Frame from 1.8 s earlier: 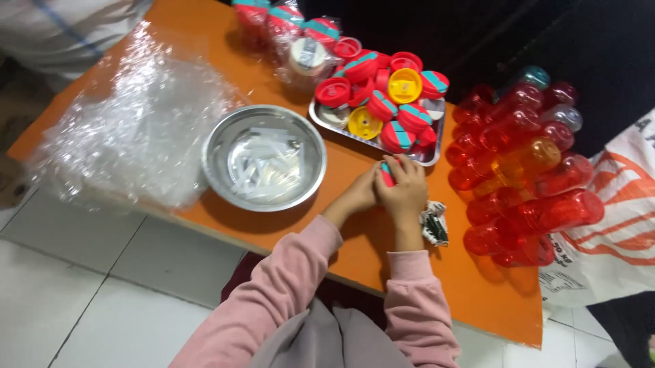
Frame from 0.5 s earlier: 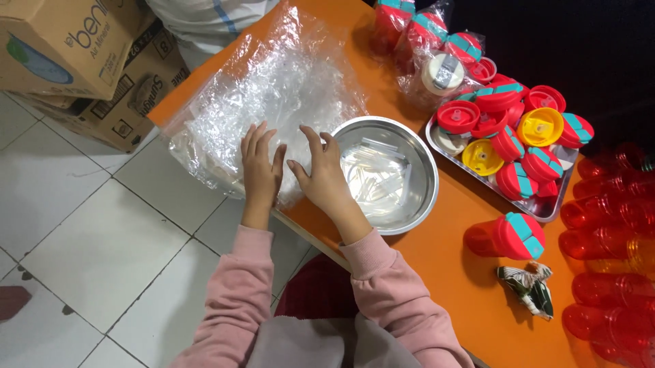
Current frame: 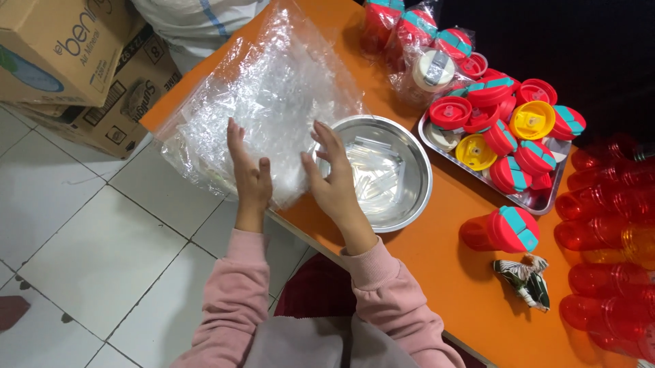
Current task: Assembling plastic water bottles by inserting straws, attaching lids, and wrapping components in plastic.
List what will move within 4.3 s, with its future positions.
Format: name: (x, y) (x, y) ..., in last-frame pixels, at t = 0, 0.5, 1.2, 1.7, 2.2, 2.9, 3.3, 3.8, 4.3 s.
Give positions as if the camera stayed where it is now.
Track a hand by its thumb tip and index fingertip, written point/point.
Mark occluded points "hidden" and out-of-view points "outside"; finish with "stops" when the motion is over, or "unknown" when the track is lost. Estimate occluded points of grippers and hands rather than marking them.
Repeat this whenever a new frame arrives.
clear plastic bag: (281, 153) (380, 165) (533, 204) (558, 171) (563, 199) (584, 227) (590, 205) (575, 213) (543, 213)
left hand: (264, 157)/(236, 123) (266, 156)/(258, 140) (559, 285)/(553, 199) (535, 180)/(541, 172) (529, 206)/(530, 192) (518, 197)/(502, 155) (491, 178)/(488, 154) (464, 154)/(469, 169) (459, 154)/(464, 160)
right hand: (303, 153)/(315, 123) (425, 192)/(440, 168) (478, 254)/(491, 239) (568, 238)/(566, 228) (592, 221)/(624, 202) outside outside outside (639, 236)/(625, 251)

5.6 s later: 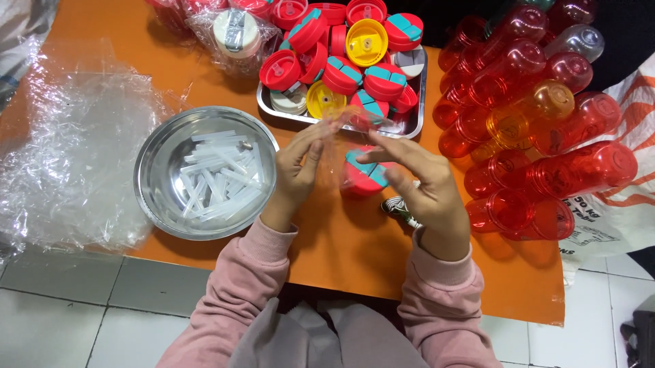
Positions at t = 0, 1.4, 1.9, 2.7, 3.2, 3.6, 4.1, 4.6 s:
clear plastic bag: (348, 141) (353, 136) (358, 147) (349, 156) (345, 155) (359, 157) (365, 157) (365, 159)
left hand: (320, 140)/(334, 129) (332, 194)/(292, 158) (311, 198)/(307, 181) (308, 207)/(309, 192) (311, 216)/(304, 188) (314, 171)/(310, 141) (321, 183)/(349, 128) (337, 165)/(349, 144)
right hand: (385, 170)/(369, 136) (392, 140)/(389, 141) (403, 149)/(400, 151) (398, 155)/(391, 159) (383, 168)/(382, 174) (381, 170)/(381, 175) (383, 168)/(388, 175) (372, 180)/(380, 185)

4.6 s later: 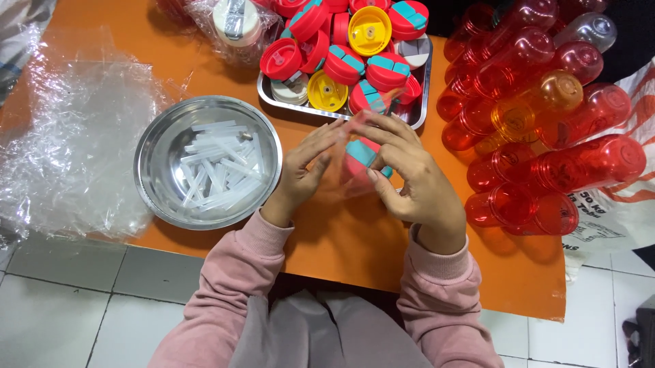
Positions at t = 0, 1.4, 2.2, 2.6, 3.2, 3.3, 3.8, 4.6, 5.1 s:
red bottle with red and teal lid: (364, 164) (395, 145) (436, 153) (397, 161) (371, 167) (367, 167) (358, 167) (362, 162) (362, 167)
clear plastic bag: (358, 148) (321, 128) (341, 153) (357, 157) (351, 156) (351, 156) (353, 168) (363, 157) (365, 160)
left hand: (330, 155)/(343, 133) (283, 133)/(303, 112) (313, 153)/(333, 133) (320, 161)/(340, 141) (328, 163)/(344, 137) (333, 165)/(345, 137) (338, 171)/(342, 136) (366, 189)/(352, 138) (374, 194)/(362, 136)
right hand: (364, 170)/(373, 175) (391, 176)/(411, 106) (442, 211)/(512, 140) (408, 195)/(419, 156) (374, 193)/(371, 162) (369, 191)/(366, 161) (357, 210)/(361, 146) (384, 174)/(380, 132) (360, 191)/(355, 136)

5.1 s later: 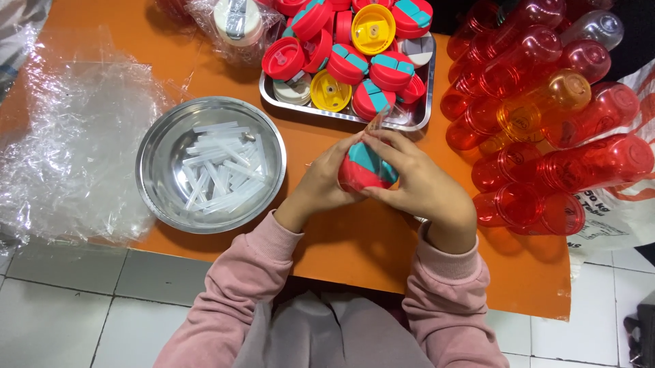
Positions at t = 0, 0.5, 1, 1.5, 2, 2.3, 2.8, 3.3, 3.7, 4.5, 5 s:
red bottle with red and teal lid: (365, 167) (361, 165) (358, 156) (356, 153) (349, 151) (352, 163) (333, 156) (338, 170) (341, 171) (355, 156) (357, 155)
clear plastic bag: (367, 159) (364, 158) (365, 147) (362, 144) (359, 145) (354, 151) (337, 143) (346, 154) (343, 166) (359, 152) (368, 147)
left hand: (376, 193)/(364, 135) (371, 189)/(362, 132) (371, 181)/(353, 123) (357, 165)/(344, 116) (313, 158)/(330, 118) (310, 155)/(331, 126) (296, 154)/(302, 120) (311, 181)/(299, 118) (309, 127)/(333, 126) (338, 141)/(341, 133) (344, 147)/(332, 136)
right hand: (363, 191)/(358, 134) (358, 186)/(355, 140) (393, 135)/(394, 121) (386, 145)/(386, 127) (401, 125)/(393, 124) (399, 124)/(389, 127) (372, 173)/(378, 110) (366, 214)/(386, 158) (313, 218)/(358, 159) (368, 175)/(390, 129) (396, 152)/(391, 148)

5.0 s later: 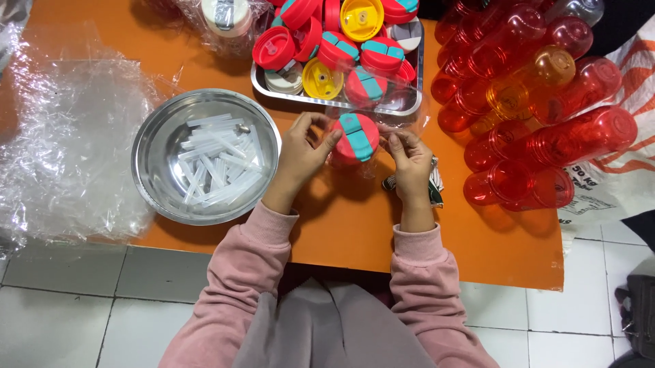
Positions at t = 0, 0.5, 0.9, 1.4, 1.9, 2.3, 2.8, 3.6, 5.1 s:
red bottle with red and teal lid: (353, 140) (350, 145) (350, 146) (347, 147) (343, 153) (343, 153) stops
clear plastic bag: (364, 131) (358, 134) (356, 136) (353, 137) (349, 144) stops
left hand: (341, 131)/(328, 122) (334, 128)/(328, 118) (327, 127)/(324, 118) (323, 125)/(319, 110) (313, 123)/(306, 112) (316, 122)/(313, 122) (313, 118)/(294, 103) (309, 120)/(268, 101) (315, 118)/(309, 106)
right hand: (391, 135)/(387, 131) (387, 147)/(389, 124) (403, 134)/(400, 124) (407, 138)/(406, 133) (396, 136)/(387, 142) (388, 140)/(387, 143) (392, 135)/(382, 146) (397, 134)/(395, 142) (385, 142)/(384, 138)

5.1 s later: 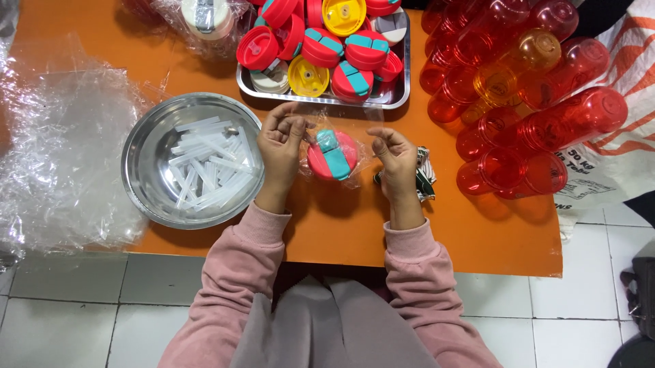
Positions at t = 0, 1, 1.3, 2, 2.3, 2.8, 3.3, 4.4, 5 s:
red bottle with red and teal lid: (333, 156) (332, 156) (331, 158) (331, 160) (332, 157) (332, 158) (331, 162) (314, 156) (300, 155)
clear plastic bag: (336, 146) (338, 144) (337, 146) (334, 153) (333, 155) (331, 156) (331, 162) (318, 156) (302, 155)
left hand: (301, 118)/(294, 106) (304, 124)/(303, 129) (301, 124)/(297, 132) (300, 113)/(294, 137) (294, 118)/(286, 137) (293, 124)/(286, 140) (293, 139)/(310, 145) (335, 178)/(288, 147) (333, 178)/(267, 141)
right hand: (373, 138)/(373, 133) (374, 136)/(376, 140) (386, 133)/(380, 144) (379, 130)/(382, 139) (370, 131)/(378, 141) (367, 140)/(364, 128) (342, 184)/(362, 142) (329, 182)/(338, 169) (319, 203)/(318, 187)

